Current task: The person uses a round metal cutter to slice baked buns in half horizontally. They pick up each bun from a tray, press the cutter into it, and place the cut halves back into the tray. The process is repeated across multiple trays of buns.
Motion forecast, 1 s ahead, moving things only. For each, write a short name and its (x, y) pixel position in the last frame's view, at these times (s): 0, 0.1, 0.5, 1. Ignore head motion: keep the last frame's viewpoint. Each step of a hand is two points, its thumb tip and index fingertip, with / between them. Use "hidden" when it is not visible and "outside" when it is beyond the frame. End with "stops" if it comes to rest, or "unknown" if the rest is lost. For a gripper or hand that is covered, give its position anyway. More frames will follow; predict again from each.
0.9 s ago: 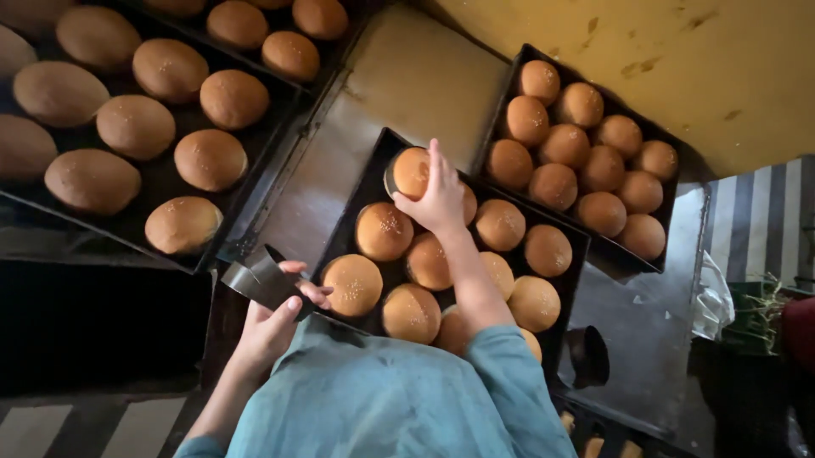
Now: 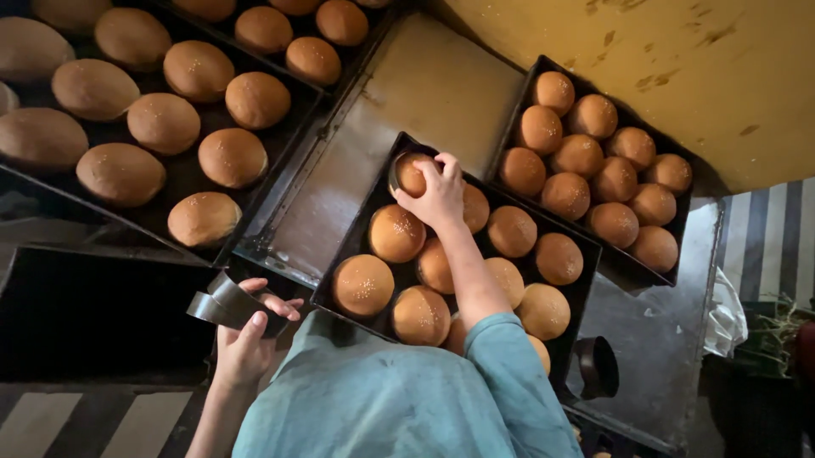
bunch of metal rings: (233, 305) (234, 304) (288, 294) (268, 289)
round dark metal ring: (413, 176) (422, 166) (339, 242) (306, 281)
left hand: (265, 313)/(264, 281) (264, 314)/(264, 281) (289, 305)/(307, 269) (279, 300)/(298, 269)
right hand: (400, 194)/(420, 164) (404, 189)/(421, 163) (356, 286)/(356, 226) (461, 228)/(487, 199)

